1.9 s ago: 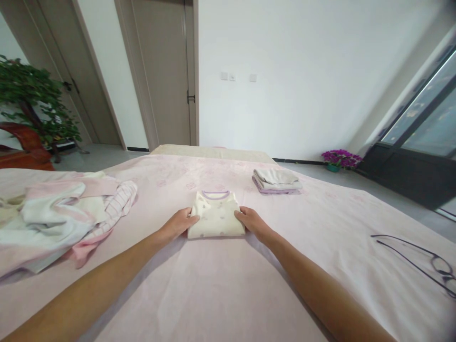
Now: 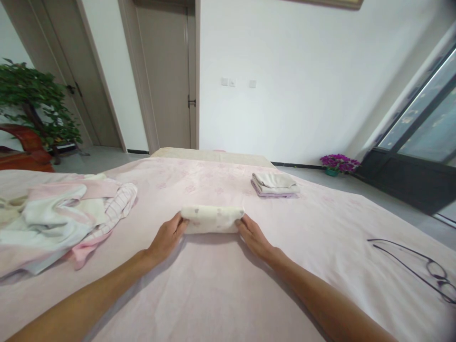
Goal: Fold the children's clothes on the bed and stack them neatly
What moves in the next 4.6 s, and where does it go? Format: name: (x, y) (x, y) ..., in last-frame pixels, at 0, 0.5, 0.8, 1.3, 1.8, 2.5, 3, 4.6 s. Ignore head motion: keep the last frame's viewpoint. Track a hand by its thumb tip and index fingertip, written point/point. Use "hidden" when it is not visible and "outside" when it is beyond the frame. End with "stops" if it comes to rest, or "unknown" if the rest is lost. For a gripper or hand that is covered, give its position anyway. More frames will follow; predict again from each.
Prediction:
cream patterned baby top with purple collar: (212, 219) (210, 214) (211, 215) (212, 232) (223, 233) (205, 224) (213, 231) (279, 179)
left hand: (187, 221)/(191, 220) (194, 209)/(189, 212) (198, 213)/(190, 217) (184, 229)/(190, 231) (215, 244)/(221, 226) (166, 208)/(173, 202) (207, 222)/(207, 212) (204, 224)/(207, 225)
right hand: (237, 221)/(231, 219) (228, 208)/(231, 211) (230, 214)/(231, 213) (238, 228)/(232, 227) (241, 229)/(232, 232) (221, 227)/(214, 220) (220, 219)/(215, 223) (299, 179)/(301, 174)

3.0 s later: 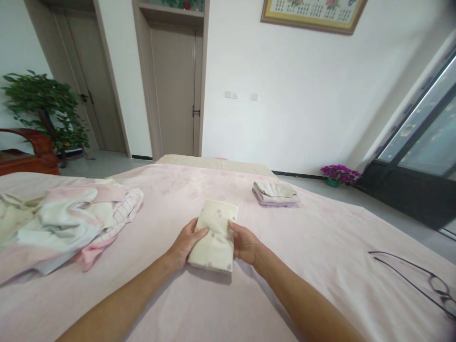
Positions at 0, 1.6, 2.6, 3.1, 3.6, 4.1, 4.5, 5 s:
cream patterned baby top with purple collar: (214, 237) (280, 188) (285, 189) (279, 189) stops
white child's shirt with pink sleeves: (63, 221) (63, 221) (63, 221) (63, 221) (82, 216) (163, 220) (196, 248) (196, 249)
left hand: (210, 228)/(210, 219) (206, 230)/(209, 231) (205, 228)/(210, 230) (158, 201)/(162, 193) (84, 199)/(75, 198) (187, 202)/(191, 191) (181, 218)/(184, 215) (185, 232)/(186, 223)
right hand: (223, 225)/(218, 229) (298, 188)/(300, 184) (266, 182)/(264, 177) (230, 237)/(229, 224) (230, 236)/(228, 223) (241, 226)/(239, 216) (245, 226)/(242, 219) (242, 226)/(241, 222)

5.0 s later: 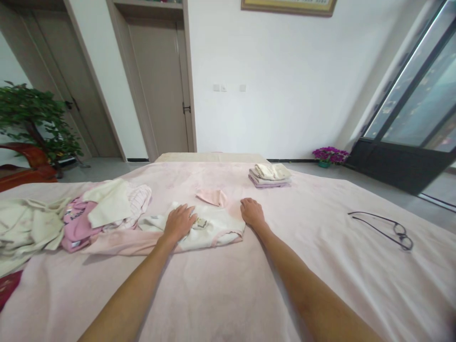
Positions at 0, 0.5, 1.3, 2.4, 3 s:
left hand: (195, 214)/(194, 208) (194, 214)/(193, 208) (191, 213)/(193, 210) (193, 213)/(197, 203) (219, 188)/(214, 193)
right hand: (242, 205)/(241, 202) (243, 205)/(242, 203) (243, 204)/(243, 206) (238, 210)/(236, 210) (239, 193)/(230, 194)

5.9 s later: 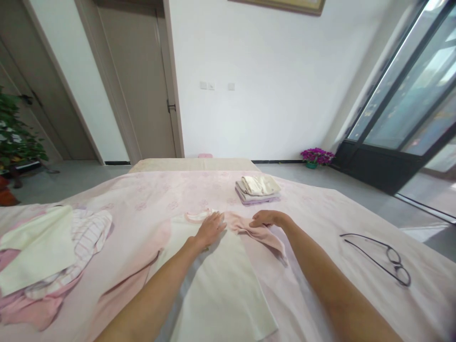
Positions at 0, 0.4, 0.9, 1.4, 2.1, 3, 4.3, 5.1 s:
white child's shirt with pink sleeves: (217, 276) (219, 273) (218, 274) (219, 274) (219, 276) (208, 277) (202, 279) (202, 281)
left hand: (225, 225)/(226, 216) (232, 232)/(228, 217) (235, 236)/(229, 216) (239, 243)/(243, 230) (240, 249)/(249, 240) (165, 256)/(173, 242) (90, 267)/(89, 270) (122, 237)/(128, 235)
right hand: (256, 231)/(260, 226) (283, 224)/(286, 222) (280, 215)/(282, 214) (279, 214)/(279, 212) (244, 223)/(245, 214) (271, 227)/(273, 217) (217, 238)/(214, 229) (215, 237)/(212, 231)

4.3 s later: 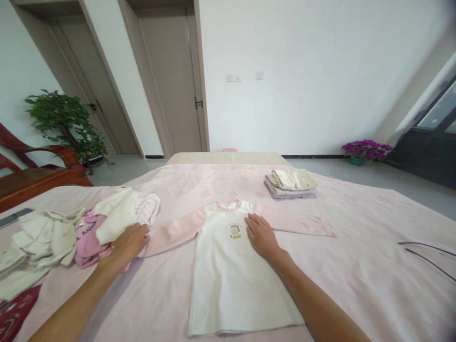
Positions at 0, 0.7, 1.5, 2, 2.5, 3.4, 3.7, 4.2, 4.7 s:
white child's shirt with pink sleeves: (235, 261) (236, 263) (236, 252) (231, 246) (238, 243) stops
left hand: (148, 236)/(148, 238) (170, 216)/(173, 215) (204, 202)/(201, 203) unknown
right hand: (249, 227)/(245, 219) (247, 226)/(243, 220) (254, 197)/(257, 197) (235, 211)/(239, 200) (256, 226)/(258, 213) (277, 252)/(278, 239) (282, 253)/(280, 244) (244, 245)/(245, 226) (251, 228)/(252, 218)

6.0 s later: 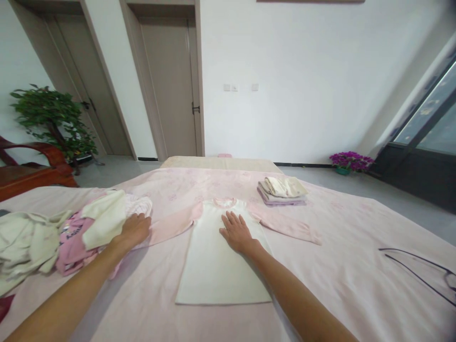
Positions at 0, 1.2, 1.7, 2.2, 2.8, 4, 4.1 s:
white child's shirt with pink sleeves: (222, 249) (230, 249) (233, 250) (238, 250) (241, 254) (238, 250) (238, 249)
right hand: (222, 229)/(223, 216) (226, 186)/(225, 184) (240, 182)/(237, 180) unknown

